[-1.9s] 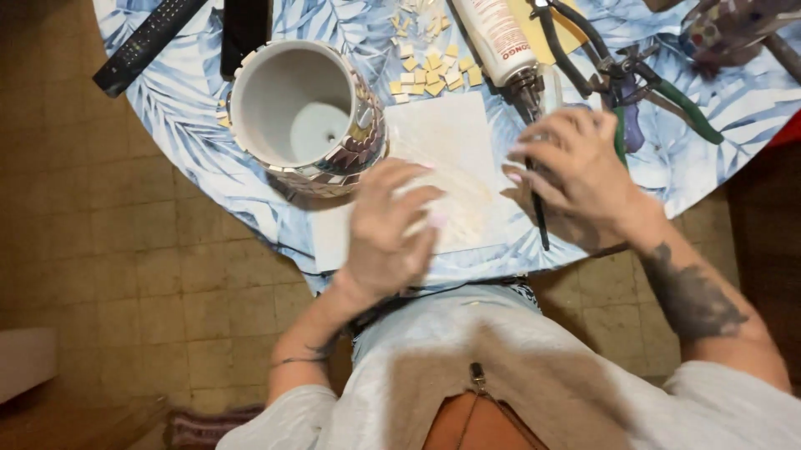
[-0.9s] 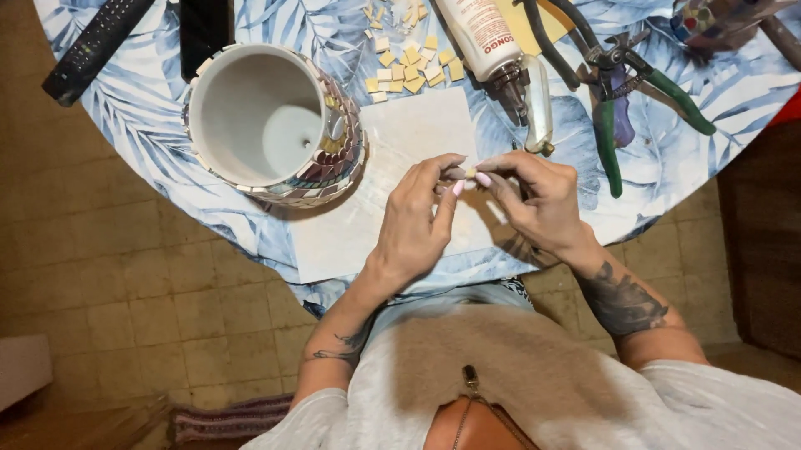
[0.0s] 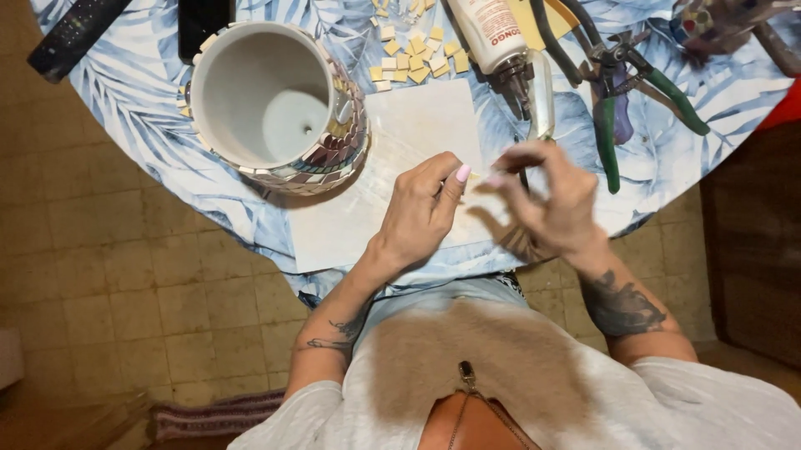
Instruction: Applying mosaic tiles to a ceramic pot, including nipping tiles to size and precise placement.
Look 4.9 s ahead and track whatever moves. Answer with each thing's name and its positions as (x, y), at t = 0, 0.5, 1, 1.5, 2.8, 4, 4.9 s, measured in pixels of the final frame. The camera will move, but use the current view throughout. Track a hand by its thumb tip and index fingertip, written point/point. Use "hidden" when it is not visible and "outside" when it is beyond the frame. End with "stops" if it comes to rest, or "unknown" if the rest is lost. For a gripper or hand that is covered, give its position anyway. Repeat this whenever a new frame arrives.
green-handled tile nippers: (613, 65) (628, 70) (656, 106) (589, 156) (512, 174) (509, 178) (509, 171)
left hand: (464, 166)/(461, 193) (450, 170)/(444, 195) (447, 173)/(441, 194) (447, 167)/(443, 186) (457, 170)/(465, 174) (459, 174)/(461, 181) (448, 172)/(466, 167)
right hand: (493, 172)/(507, 156) (629, 110)/(649, 127) (680, 168)/(693, 208) (575, 193)/(578, 180) (577, 195)/(541, 153) (575, 189)/(541, 156) (563, 182)/(552, 157)

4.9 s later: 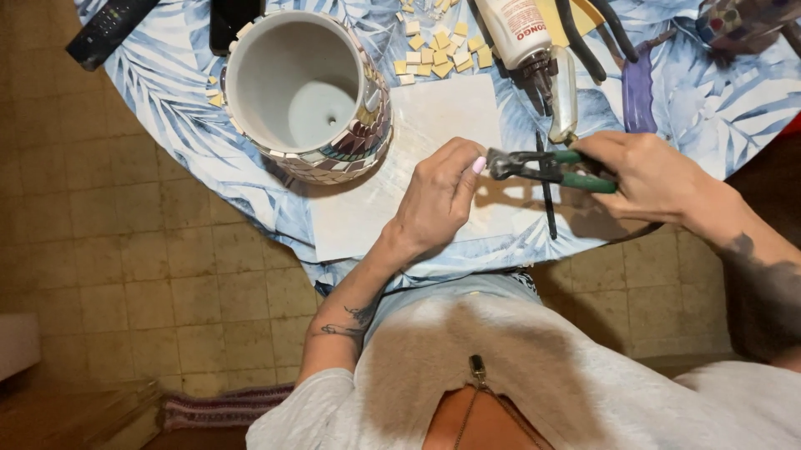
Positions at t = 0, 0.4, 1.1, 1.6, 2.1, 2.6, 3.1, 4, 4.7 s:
green-handled tile nippers: (531, 167) (647, 114) (633, 129) stops
small yellow mosaic tile: hidden hidden hidden hidden (466, 158) (479, 164) (479, 169) (473, 175) hidden
left hand: (474, 164)/(491, 160) (473, 160)/(478, 170) (444, 164)/(450, 180) (444, 166)/(451, 187) (461, 163)/(476, 182) (465, 172)/(481, 144) (467, 176)/(479, 152) (468, 182)/(473, 164) (477, 248)/(463, 198)
right hand: (586, 180)/(575, 155) (620, 162)/(687, 124) (480, 180)/(483, 179) (492, 63)/(498, 58) (472, 164)/(472, 158) (482, 161)/(480, 161) (484, 162)/(481, 169) (477, 167)/(479, 192) (458, 160)/(471, 163)

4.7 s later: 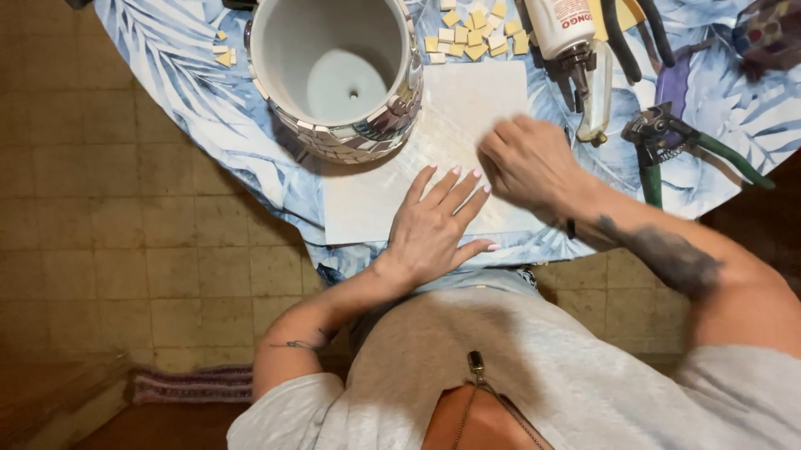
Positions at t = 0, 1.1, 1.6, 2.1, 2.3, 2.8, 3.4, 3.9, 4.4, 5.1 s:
small yellow mosaic tile: hidden hidden hidden (527, 164) (522, 161) (521, 165) (519, 173) (515, 176) hidden hidden
left hand: (498, 244)/(487, 192) (501, 247)/(489, 190) (503, 247)/(492, 190) (524, 179)/(534, 146) (520, 180)/(526, 151) (518, 181)/(527, 155) (514, 183)/(519, 161) (513, 182)/(518, 167) (510, 220)/(502, 178) (504, 244)/(492, 189)
right hand: (484, 151)/(496, 155) (514, 167)/(523, 173) (525, 181)/(532, 184) (532, 153)/(523, 191) (528, 152)/(518, 193) (527, 160)/(517, 192) (524, 161)/(523, 187) (520, 165)/(521, 200) (523, 178)/(535, 182) (504, 170)/(517, 171)

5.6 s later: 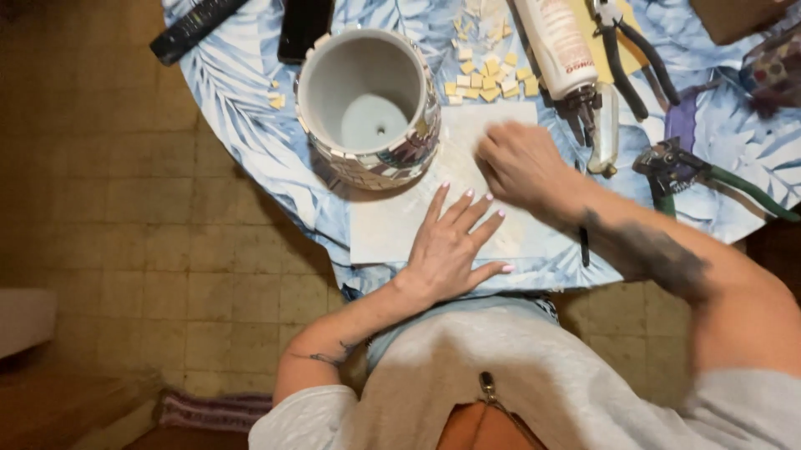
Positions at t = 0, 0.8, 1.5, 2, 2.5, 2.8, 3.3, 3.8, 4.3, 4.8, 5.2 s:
right hand: (483, 157)/(492, 160) (525, 201)/(531, 204) (490, 166)/(501, 168) (510, 187)/(519, 191) (532, 201)/(538, 206) (466, 137)/(478, 138) (475, 130)/(483, 136) (481, 153)/(492, 154) (511, 182)/(522, 186) (547, 206)/(555, 207) (500, 173)/(513, 177)

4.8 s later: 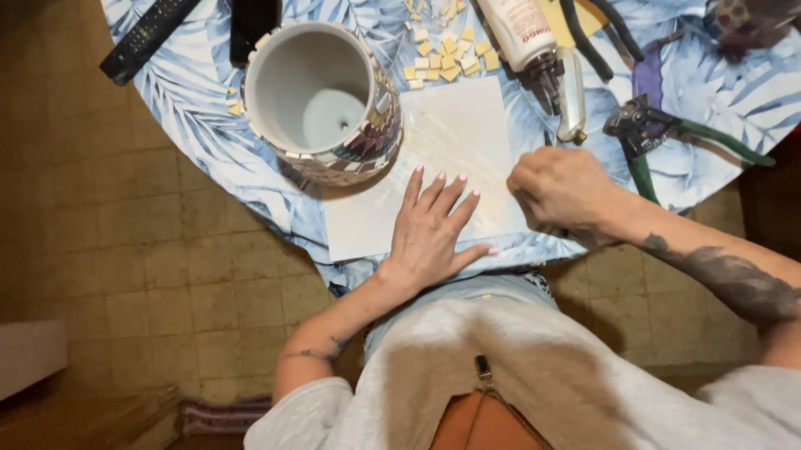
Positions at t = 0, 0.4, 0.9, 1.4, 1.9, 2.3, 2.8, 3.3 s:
left hand: (499, 249)/(478, 193) (492, 238)/(475, 190) (491, 241)/(472, 190) (495, 250)/(471, 189) (498, 248)/(472, 190) (494, 204)/(498, 160) (483, 195)/(492, 177) (493, 197)/(492, 179)
right hand: (519, 185)/(527, 186) (468, 157)/(481, 160) (510, 181)/(519, 186) (490, 173)/(499, 177) (454, 142)/(467, 144) (509, 177)/(511, 194) (499, 174)/(502, 203) (500, 175)/(504, 201)

